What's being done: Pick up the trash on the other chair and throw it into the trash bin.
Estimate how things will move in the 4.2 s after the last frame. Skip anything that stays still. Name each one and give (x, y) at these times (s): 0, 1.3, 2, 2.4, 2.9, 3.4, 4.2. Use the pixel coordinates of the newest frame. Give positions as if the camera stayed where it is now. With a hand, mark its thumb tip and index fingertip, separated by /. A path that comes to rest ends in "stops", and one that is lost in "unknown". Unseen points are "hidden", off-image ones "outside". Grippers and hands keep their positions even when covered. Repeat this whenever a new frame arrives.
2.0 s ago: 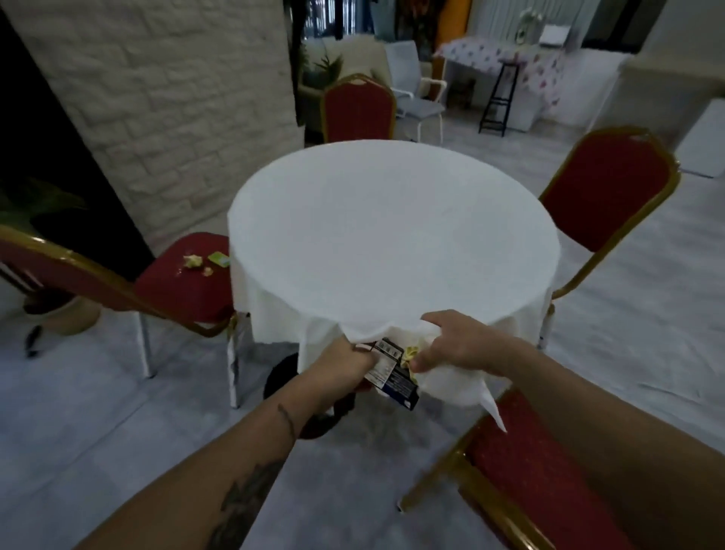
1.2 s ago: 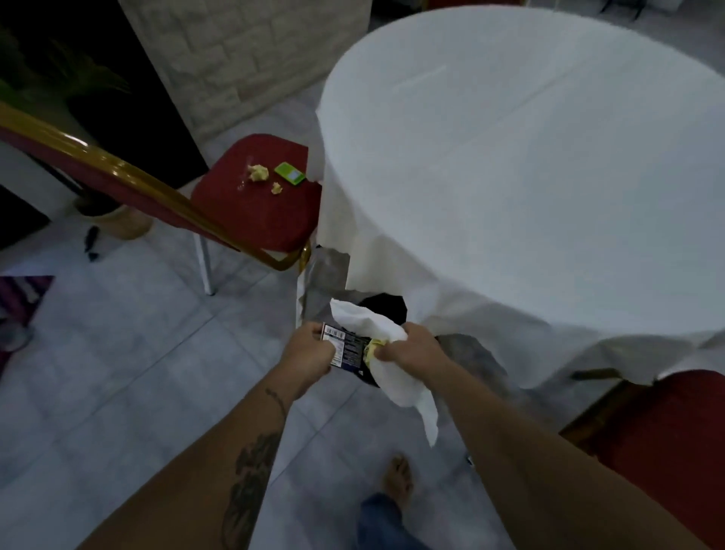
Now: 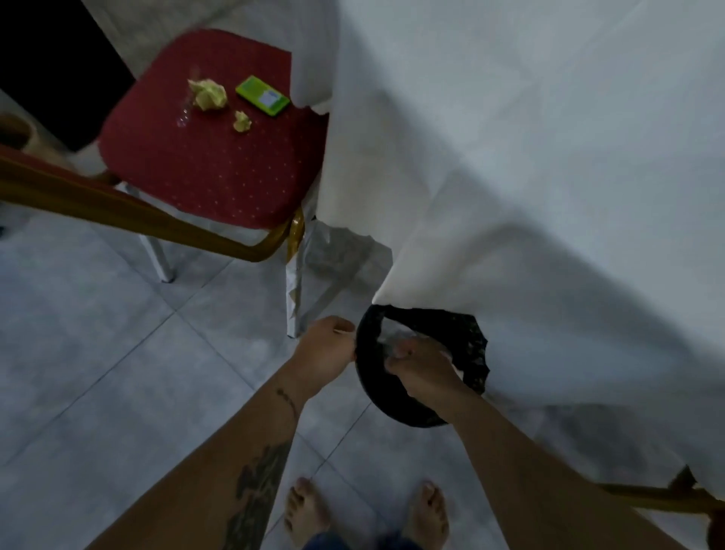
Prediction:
small green mint box: (263, 95) (263, 95) (263, 95) (263, 95) (226, 184) (203, 156) (177, 205)
large crumpled yellow paper: (207, 94) (207, 94) (207, 94) (207, 94) (181, 191) (153, 196) (118, 254)
small crumpled yellow paper: (241, 121) (241, 121) (241, 121) (241, 121) (198, 215) hidden hidden
red chair with white-wrapped legs: (193, 142) (132, 163) (143, 217) stops
left hand: (354, 345)/(360, 335) outside outside (99, 209)/(97, 205) (179, 201)/(157, 156) (122, 188)/(122, 165) (81, 244)/(86, 235)
right hand: (385, 359)/(384, 356) (121, 220)/(130, 215) (60, 237)/(89, 215) (162, 200)/(184, 167) (188, 194)/(213, 169) (179, 156)/(190, 135) (159, 213)/(172, 203)

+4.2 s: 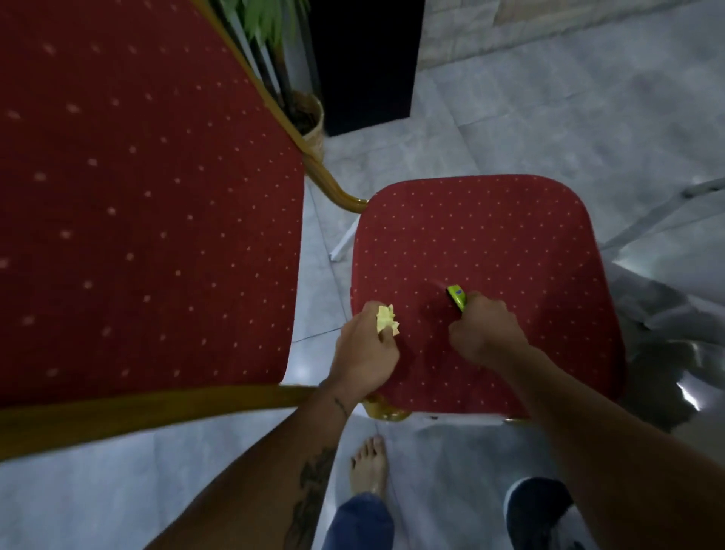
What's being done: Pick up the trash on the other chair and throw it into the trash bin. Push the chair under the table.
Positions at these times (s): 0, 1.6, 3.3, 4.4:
small green mint box: (458, 298) (345, 411) (550, 524) (550, 524)
large crumpled yellow paper: (386, 320) (309, 436) hidden hidden
left hand: (387, 326)/(391, 314) (307, 436)/(308, 423) outside unknown
right hand: (461, 323)/(469, 311) (341, 443)/(339, 437) outside unknown

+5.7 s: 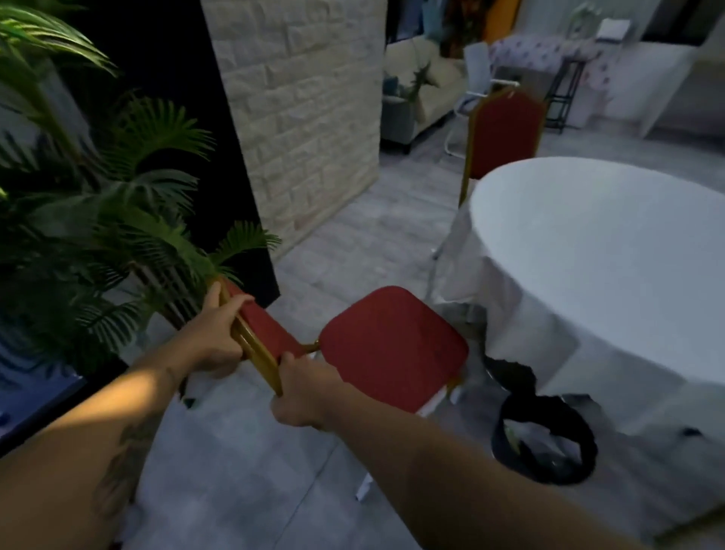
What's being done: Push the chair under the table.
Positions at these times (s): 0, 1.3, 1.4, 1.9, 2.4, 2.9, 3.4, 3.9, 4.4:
red chair with white-wrapped legs: (362, 352) (424, 328) (425, 327) (431, 324) (438, 341) stops
left hand: (245, 350)/(252, 294) (383, 260)/(368, 243) (387, 256)/(373, 240) (387, 240)/(371, 234) (410, 249)/(397, 236) (586, 287)/(560, 265) outside outside outside
right hand: (277, 397)/(290, 371) (401, 315)/(410, 309) (407, 319)/(412, 307) (403, 308)/(410, 294) (463, 301)/(457, 280) (712, 307)/(677, 270) outside outside outside

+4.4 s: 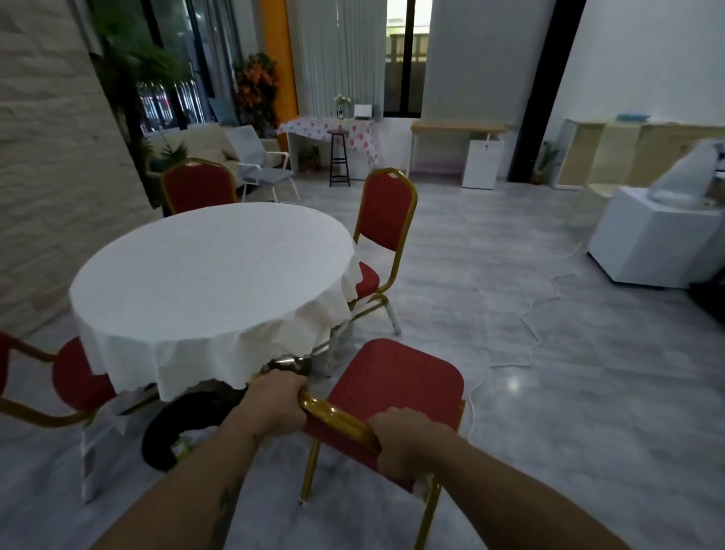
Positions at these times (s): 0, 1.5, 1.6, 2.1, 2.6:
red chair with gold legs: (385, 414) (371, 369) (369, 365) (371, 363) (361, 358)
left hand: (302, 410)/(304, 405) (342, 396)/(342, 385) (341, 392)/(339, 381) (347, 387)/(341, 376) (335, 380)/(334, 372)
right hand: (380, 457)/(375, 449) (416, 350)/(399, 340) (415, 347)/(399, 338) (414, 341)/(401, 333) (403, 335)/(391, 326)

